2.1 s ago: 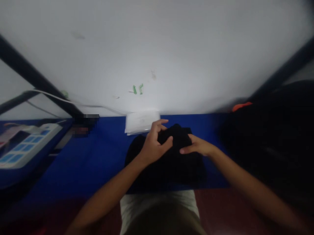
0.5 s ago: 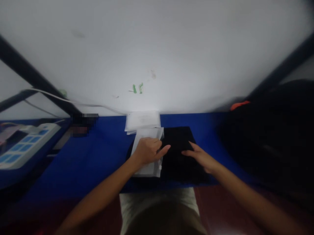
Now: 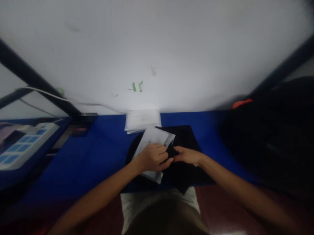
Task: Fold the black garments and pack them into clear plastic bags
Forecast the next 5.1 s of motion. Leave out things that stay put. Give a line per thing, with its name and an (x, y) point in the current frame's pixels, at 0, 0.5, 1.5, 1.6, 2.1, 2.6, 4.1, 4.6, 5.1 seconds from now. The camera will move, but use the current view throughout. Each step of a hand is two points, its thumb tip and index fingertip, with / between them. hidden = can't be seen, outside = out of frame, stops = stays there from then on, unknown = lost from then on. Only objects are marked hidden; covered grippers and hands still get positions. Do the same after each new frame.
black garment: (172, 151) (166, 151) (163, 151) (163, 150) (162, 150) (161, 151) hidden hidden hidden
frosted plastic bag with logo: (154, 151) (153, 142) (158, 147) (157, 147) (157, 147) (156, 150) (165, 121) (171, 118) (175, 117)
left hand: (171, 158)/(163, 161) (162, 170)/(157, 163) (173, 171)/(168, 163) (171, 166)/(169, 161) (164, 167)/(167, 169) (165, 169)/(167, 170) (155, 166)/(158, 166) (147, 170)/(151, 158) (144, 165)/(148, 162)
right hand: (171, 162)/(167, 157) (168, 147)/(166, 140) (163, 148)/(165, 134) (165, 142)/(164, 137) (170, 151)/(171, 150) (161, 156)/(159, 153) (177, 126)/(172, 123) (174, 124)/(174, 115) (172, 169)/(169, 157)

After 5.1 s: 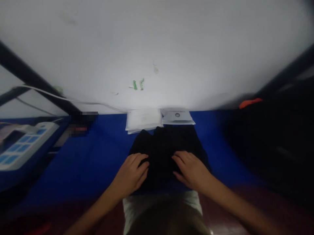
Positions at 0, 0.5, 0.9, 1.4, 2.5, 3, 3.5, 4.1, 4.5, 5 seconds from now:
black garment: (164, 158) (169, 158) (171, 153) (172, 144) (165, 152) (176, 155) (185, 149) (173, 141) (178, 147) (182, 147)
left hand: (145, 168)/(149, 164) (139, 174)/(143, 175) (142, 151)/(140, 150) (159, 136)/(162, 128) (131, 163)/(128, 151) (172, 161)/(176, 146) (183, 153)/(177, 137) (161, 128)/(164, 127) unknown
right hand: (175, 171)/(172, 159) (217, 175)/(205, 171) (201, 147)/(197, 144) (191, 135)/(187, 133) (192, 153)/(188, 150) (180, 149)/(169, 147) (215, 148)/(205, 148) (175, 153)/(171, 140) (180, 158)/(178, 147) (183, 155)/(182, 146)

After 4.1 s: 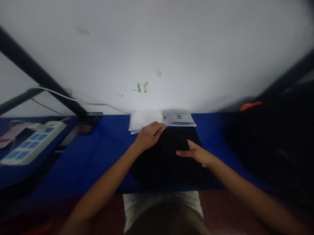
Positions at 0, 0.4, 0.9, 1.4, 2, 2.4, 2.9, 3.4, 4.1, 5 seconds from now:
black garment: (175, 141) (179, 146) (183, 147) (178, 151) (175, 154) (172, 152) (165, 148) (164, 148) (166, 145) hidden
frosted plastic bag with logo: (146, 119) (148, 120) (150, 120) (151, 151) (163, 141) (163, 140) (160, 146) (161, 148) (159, 145) (176, 115)
right hand: (176, 153)/(172, 140) (181, 157)/(179, 147) (184, 155)/(183, 146) (178, 156)/(177, 147) (171, 153)/(169, 147) (172, 143)/(173, 137) (163, 147)/(163, 139) (166, 138)/(164, 141) (173, 159)/(168, 159) (180, 118)/(176, 114)

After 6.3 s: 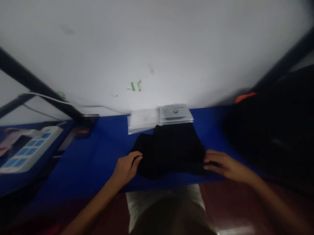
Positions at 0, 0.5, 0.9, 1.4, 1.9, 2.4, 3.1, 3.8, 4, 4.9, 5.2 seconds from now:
black garment: (172, 153) (173, 143) (173, 141) (167, 145) (171, 148) (181, 144) (173, 137) (178, 145) (178, 145) (175, 147) (172, 148)
frosted plastic bag with logo: (143, 120) (143, 120) (143, 120) (143, 120) (143, 120) (143, 120) (143, 120) (144, 118) (144, 118) (144, 148) (141, 151)
left hand: (139, 157)/(141, 154) (156, 132)/(153, 129) (154, 135)/(157, 131) (135, 153)/(130, 148) (161, 154)/(161, 148) (177, 145)/(169, 137) (168, 132)/(159, 119) (139, 126)/(140, 127) (136, 125)/(141, 123) (160, 146)/(152, 150) (159, 142)/(149, 148)
right hand: (207, 168)/(206, 168) (190, 128)/(189, 124) (198, 133)/(194, 133) (197, 151)/(200, 153) (165, 146)/(154, 141) (211, 144)/(201, 145) (186, 153)/(175, 144) (182, 153)/(181, 143) (183, 153)/(182, 144) (183, 157)/(180, 144) (180, 158)/(176, 146)

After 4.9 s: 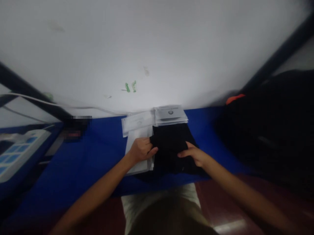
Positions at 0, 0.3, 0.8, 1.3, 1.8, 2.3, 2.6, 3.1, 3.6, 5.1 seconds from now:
black garment: (171, 148) (169, 149) (170, 153) (165, 152) (159, 147) (156, 149) (157, 149) (155, 152) (155, 147) hidden
frosted plastic bag with logo: (140, 150) (137, 153) (148, 152) (149, 140) (152, 144) (151, 150) (149, 149) (150, 152) (145, 149) (169, 112)
left hand: (156, 147)/(148, 152) (155, 143)/(145, 149) (169, 157)/(156, 159) (158, 162)/(152, 164) (162, 165)/(161, 168) (166, 171)/(168, 170) (158, 165)/(160, 165) (160, 172)/(162, 174) (149, 166)/(155, 164) (144, 175)/(147, 174)
right hand: (179, 158)/(175, 145) (176, 159)/(172, 147) (175, 162)/(169, 154) (165, 150)/(164, 145) (161, 140)/(160, 134) (157, 145)/(160, 136) (159, 150)/(160, 148) (154, 157)/(152, 155) (161, 168)/(158, 169) (165, 124)/(165, 112)

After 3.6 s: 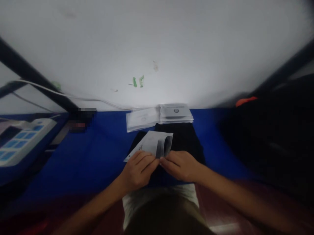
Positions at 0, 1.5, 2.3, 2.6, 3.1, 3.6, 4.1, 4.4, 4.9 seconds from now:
black garment: hidden (169, 152) (172, 147) (170, 141) (172, 140) (172, 141) (168, 146) (160, 148) (177, 143)
frosted plastic bag with logo: (151, 146) (175, 110) (177, 109) stops
left hand: (153, 163)/(160, 162) (146, 172)/(150, 171) (148, 142)/(146, 140) (150, 129)/(149, 128) (158, 128)/(158, 127) (157, 132)/(160, 131) (146, 148)/(144, 148) (133, 146)/(131, 139) (168, 143)/(168, 134)
right hand: (165, 166)/(162, 167) (170, 123)/(170, 110) (202, 147)/(198, 146) (190, 131)/(192, 127) (188, 127)/(185, 123) (191, 131)/(190, 129) (192, 155)/(195, 155) (178, 150)/(179, 149) (189, 140)/(179, 138)

